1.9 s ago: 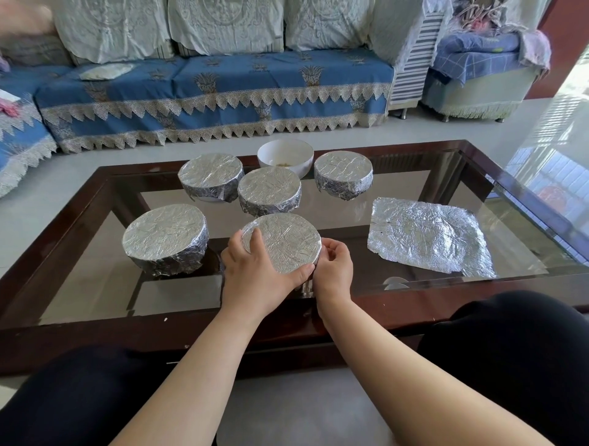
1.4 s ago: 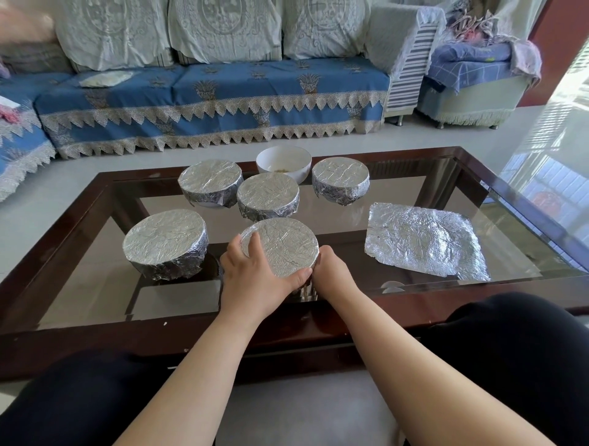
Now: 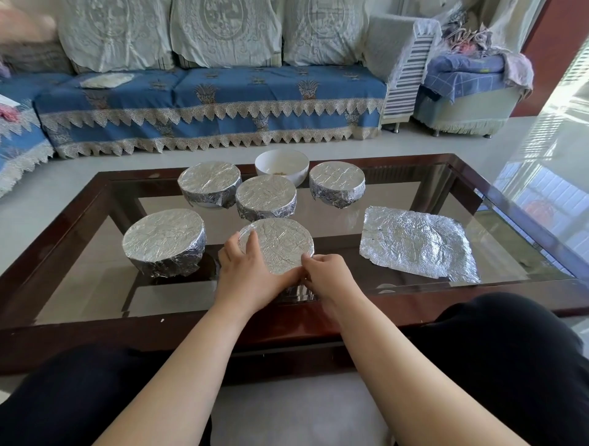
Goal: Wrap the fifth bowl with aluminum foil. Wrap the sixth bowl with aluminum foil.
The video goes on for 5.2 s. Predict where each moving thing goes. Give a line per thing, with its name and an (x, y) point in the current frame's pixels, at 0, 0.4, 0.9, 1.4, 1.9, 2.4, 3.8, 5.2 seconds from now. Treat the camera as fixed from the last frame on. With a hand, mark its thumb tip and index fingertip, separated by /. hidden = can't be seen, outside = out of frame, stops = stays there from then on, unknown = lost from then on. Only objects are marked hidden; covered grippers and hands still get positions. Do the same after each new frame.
foil-covered bowl: (277, 251) (276, 250) (279, 254) (278, 256) (287, 255) (324, 236) (348, 216) (348, 216)
white bowl with food: (282, 166) (282, 166) (282, 166) (282, 166) (282, 166) (282, 166) (282, 166) (283, 125)
left hand: (307, 267)/(250, 229) (303, 265)/(250, 228) (282, 254)/(246, 236) (256, 242)/(234, 231) (252, 247)/(268, 258) (297, 242)/(304, 243) (294, 165)/(296, 170) (282, 151)/(291, 156)
right hand: (301, 256)/(307, 269) (301, 258)/(300, 262) (313, 241)/(309, 248) (319, 258)/(313, 264) (324, 248)/(316, 263) (362, 228)/(350, 256) (393, 196)/(385, 195) (394, 211)/(387, 211)

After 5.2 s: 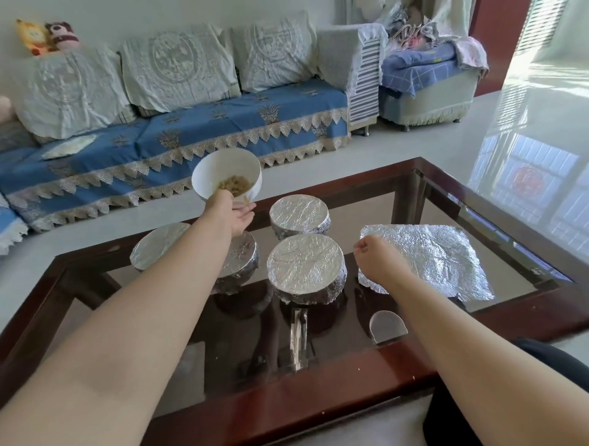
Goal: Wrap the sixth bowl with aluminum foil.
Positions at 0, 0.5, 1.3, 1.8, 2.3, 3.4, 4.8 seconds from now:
foil-covered bowl: (306, 268) (306, 268) (306, 268) (306, 268) (306, 268) (310, 264) (338, 255)
white bowl with food: (227, 177) (240, 198) (247, 342) (237, 348) (219, 378) hidden hidden
aluminum foil sheet: (428, 260) (428, 260) (414, 258) (423, 239) (249, 264) (264, 314) (264, 318)
left hand: (230, 206)/(243, 206) (244, 224)/(262, 230) (208, 346)/(226, 373) (201, 343)/(216, 367) (117, 309)/(180, 294) (237, 337)/(238, 303) (219, 353)/(234, 309)
right hand: (362, 246)/(356, 245) (356, 246)/(347, 238) (372, 294)/(372, 272) (395, 254)/(398, 240) (248, 349)/(235, 334) (318, 272)/(322, 279) (293, 333)/(311, 302)

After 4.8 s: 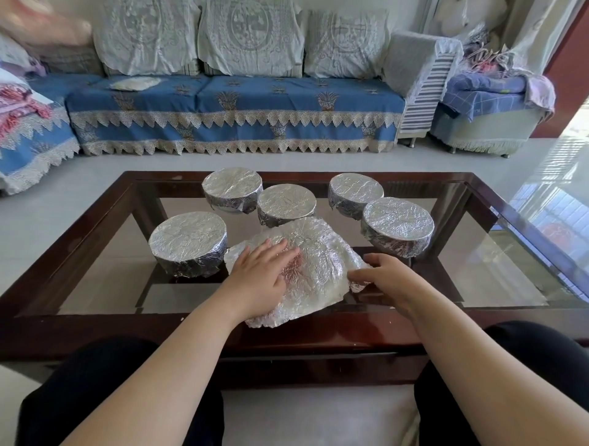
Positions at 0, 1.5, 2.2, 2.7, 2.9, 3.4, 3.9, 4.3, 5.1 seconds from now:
aluminum foil sheet: (302, 269) (298, 274) (306, 279) (310, 279) (311, 279) (313, 276) (311, 274) stops
left hand: (281, 272)/(299, 242) (291, 264)/(286, 235) (307, 271)/(301, 236) (330, 303)/(305, 247) (330, 305)/(305, 242) (329, 304)/(304, 241) (320, 312)/(312, 238) (317, 309)/(273, 237) (312, 312)/(269, 246)
right hand: (344, 276)/(358, 259) (293, 267)/(294, 236) (304, 258)/(297, 232) (302, 250)/(308, 232) (302, 244)/(308, 226) (321, 309)/(324, 233) (321, 311)/(328, 236) (318, 310)/(331, 232) (316, 307)/(331, 242)

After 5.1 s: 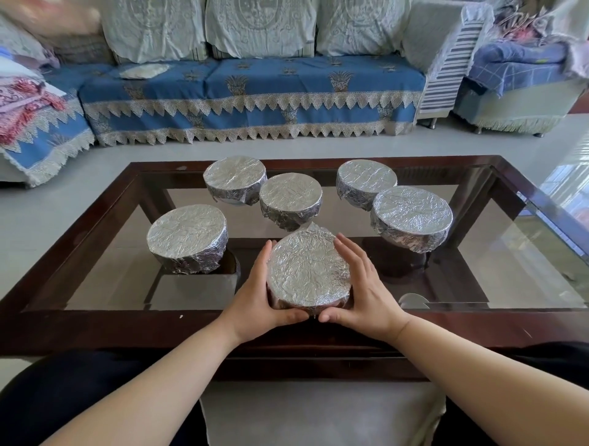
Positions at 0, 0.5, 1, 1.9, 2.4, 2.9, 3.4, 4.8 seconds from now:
aluminum foil sheet: (309, 269) (317, 270) (323, 267) stops
left hand: (311, 314)/(269, 241) (323, 261)/(310, 224) (322, 263)/(314, 227) (341, 292)/(328, 239) stops
right hand: (316, 309)/(334, 237) (321, 243)/(309, 222) (336, 228)/(326, 216) (343, 245)/(332, 244) (346, 243)/(337, 258) (346, 253)/(340, 252) (348, 260)/(340, 255) (342, 257)/(336, 255)

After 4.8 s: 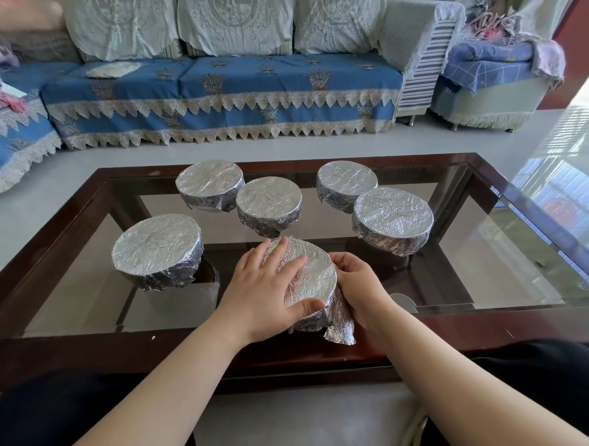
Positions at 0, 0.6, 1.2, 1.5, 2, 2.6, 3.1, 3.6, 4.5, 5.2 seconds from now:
aluminum foil sheet: (304, 276) (304, 276) (304, 276) (303, 276) (291, 281) (296, 282) (296, 281) (298, 280) (297, 278) (294, 272)
left hand: (321, 302)/(307, 249) (322, 302)/(306, 248) (323, 302)/(306, 247) (323, 297)/(303, 245) (301, 321)/(282, 246) (315, 326)/(280, 247) (315, 325)/(280, 246) (316, 322)/(279, 242) (317, 319)/(276, 241) (326, 303)/(270, 241)
right hand: (324, 265)/(318, 263) (321, 279)/(317, 270) (340, 279)/(330, 278) (317, 257)/(322, 248) (317, 254)/(314, 246) (313, 258)/(321, 260) (329, 254)/(336, 276) (329, 254)/(325, 273) (325, 265)/(327, 261) (322, 258)/(330, 262)

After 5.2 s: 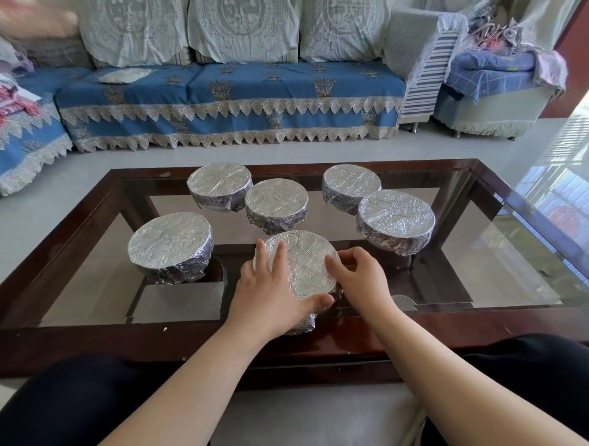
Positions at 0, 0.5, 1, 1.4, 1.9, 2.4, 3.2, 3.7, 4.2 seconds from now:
left hand: (331, 297)/(278, 238) (317, 305)/(293, 233) (317, 307)/(286, 236) (318, 307)/(288, 240) (317, 307)/(288, 240) (317, 308)/(287, 240) (317, 292)/(282, 230) (319, 308)/(289, 236) (320, 305)/(288, 239)
right hand: (327, 255)/(335, 260) (327, 253)/(329, 259) (335, 254)/(337, 274) (333, 253)/(328, 268) (325, 263)/(325, 264) (318, 277)/(324, 268) (328, 262)/(321, 264) (330, 262)/(333, 274) (340, 259)/(338, 280)

